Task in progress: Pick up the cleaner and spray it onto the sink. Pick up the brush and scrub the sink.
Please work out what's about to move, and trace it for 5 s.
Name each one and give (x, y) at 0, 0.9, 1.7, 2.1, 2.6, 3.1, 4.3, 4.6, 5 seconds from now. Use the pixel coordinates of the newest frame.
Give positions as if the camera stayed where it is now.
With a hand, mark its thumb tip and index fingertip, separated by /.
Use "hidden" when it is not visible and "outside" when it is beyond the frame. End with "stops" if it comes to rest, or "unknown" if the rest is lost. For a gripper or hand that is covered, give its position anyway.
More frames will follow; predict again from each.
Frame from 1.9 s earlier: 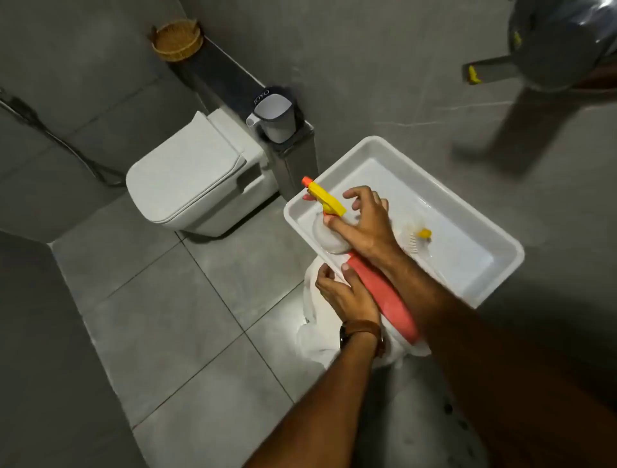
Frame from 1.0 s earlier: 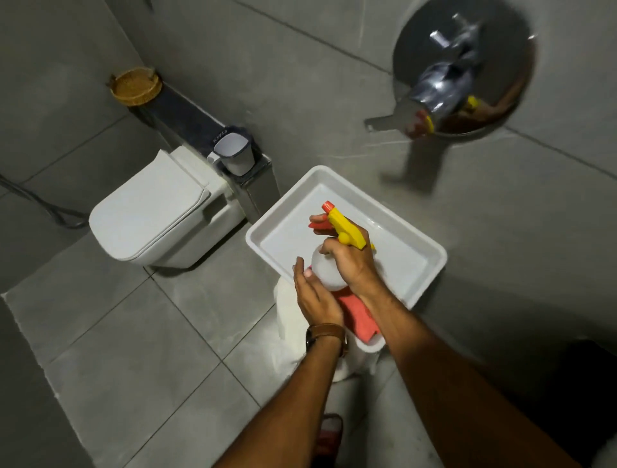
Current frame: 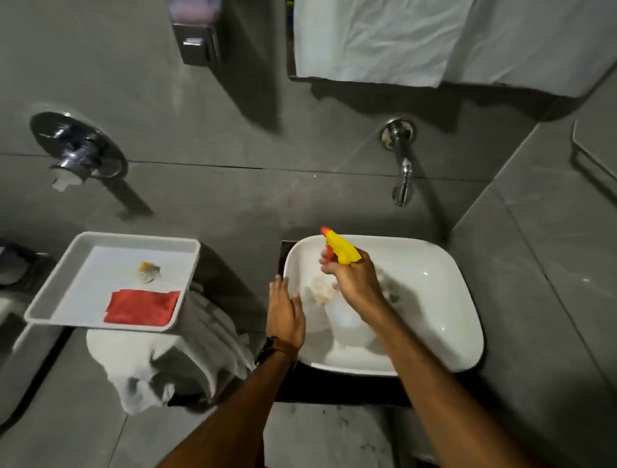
spray bottle with yellow trigger head: (347, 297) (388, 342) (486, 378) (449, 426) (420, 441) (459, 380) (181, 292) (120, 290) (85, 287)
left hand: (294, 292)/(285, 278) (287, 302)/(278, 283) (287, 303)/(278, 283) (287, 303)/(279, 283) (287, 303)/(278, 283) (287, 303)/(278, 283) (86, 318)/(76, 315) (75, 325)/(60, 328) (97, 320)/(73, 326)
right hand: (324, 269)/(318, 232) (365, 283)/(363, 295) (457, 316)/(453, 310) (417, 348)/(413, 339) (388, 355)/(383, 350) (437, 307)/(433, 302) (129, 256)/(121, 241) (70, 270)/(60, 262) (42, 278)/(49, 269)

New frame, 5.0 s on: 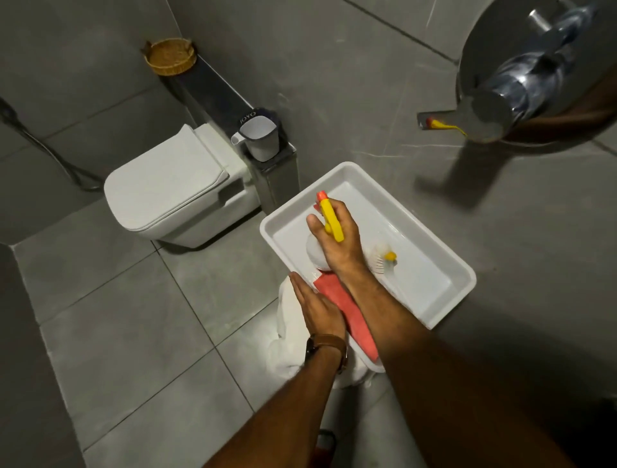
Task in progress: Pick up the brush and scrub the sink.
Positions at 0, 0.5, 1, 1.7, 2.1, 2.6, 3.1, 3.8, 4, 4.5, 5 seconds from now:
white and yellow scrub brush: (387, 264) (387, 264) (424, 275) outside outside outside outside outside outside outside outside
left hand: (315, 290)/(292, 274) (317, 289)/(292, 274) (355, 300)/(335, 279) outside outside outside outside outside outside outside outside
right hand: (310, 219)/(319, 208) (399, 289)/(407, 278) (435, 308)/(440, 298) outside outside outside outside outside outside outside outside

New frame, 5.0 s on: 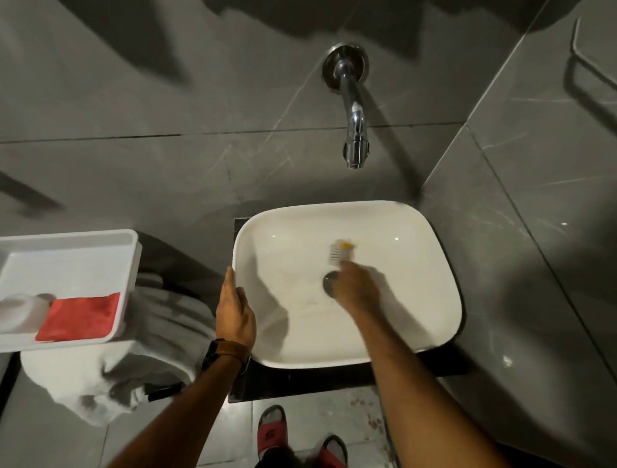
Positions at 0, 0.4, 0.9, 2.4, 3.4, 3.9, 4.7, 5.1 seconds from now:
white and yellow scrub brush: (342, 256) (393, 245) (291, 281) (293, 283) (381, 312) (268, 270) (252, 267) (387, 299)
right hand: (342, 279)/(340, 274) (390, 267)/(391, 259) (300, 301)/(300, 294) (304, 301)/(299, 295) (389, 331)/(388, 328) (268, 292)/(267, 289) (252, 278)/(246, 279) (390, 304)/(393, 301)

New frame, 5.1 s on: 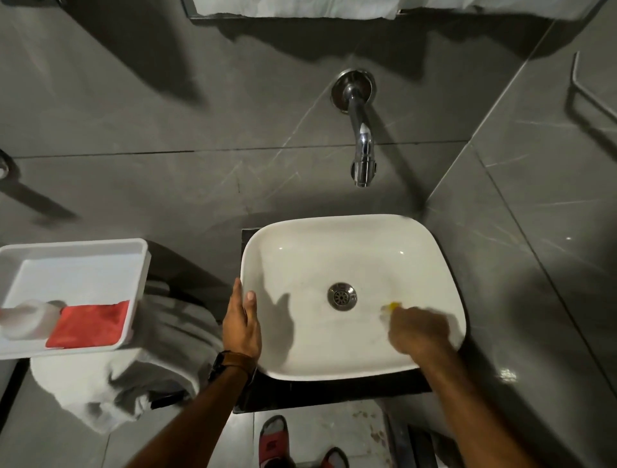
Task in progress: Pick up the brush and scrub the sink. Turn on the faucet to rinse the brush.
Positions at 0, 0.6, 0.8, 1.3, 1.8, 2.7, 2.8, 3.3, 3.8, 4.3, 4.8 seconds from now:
white and yellow scrub brush: (391, 313) (296, 245) (393, 250) (295, 312) (363, 253) (368, 233) (366, 232) (360, 216) (358, 278) (370, 235) (370, 228)
left hand: (251, 292)/(237, 277) (251, 292)/(237, 277) (249, 293)/(236, 277) (250, 299)/(237, 280) (356, 163)/(360, 158) (377, 168)/(367, 169) (380, 171)/(370, 168) (382, 170)/(370, 168) (382, 172)/(370, 168) (385, 169)/(370, 170) (391, 166)/(364, 166)
right hand: (395, 317)/(398, 315) (311, 268)/(301, 244) (388, 281)/(394, 253) (310, 329)/(303, 319) (379, 265)/(375, 272) (385, 239)/(380, 248) (385, 238)/(380, 247) (384, 222)/(376, 227) (374, 287)/(374, 290) (390, 239)/(385, 246) (393, 233)/(390, 236)

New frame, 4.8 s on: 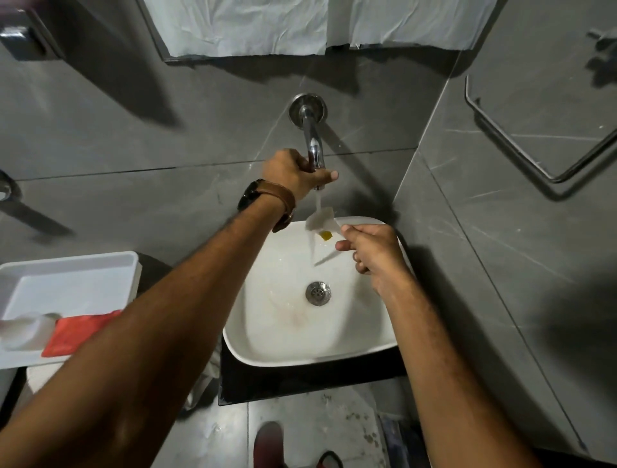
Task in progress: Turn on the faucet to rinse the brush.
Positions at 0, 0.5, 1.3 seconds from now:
white and yellow scrub brush: (326, 224) (333, 301) (110, 286)
left hand: (336, 171)/(315, 172) (313, 173)/(300, 191) (47, 324)/(60, 320)
right hand: (346, 227)/(343, 230) (346, 299)/(353, 303) (127, 280)/(125, 287)

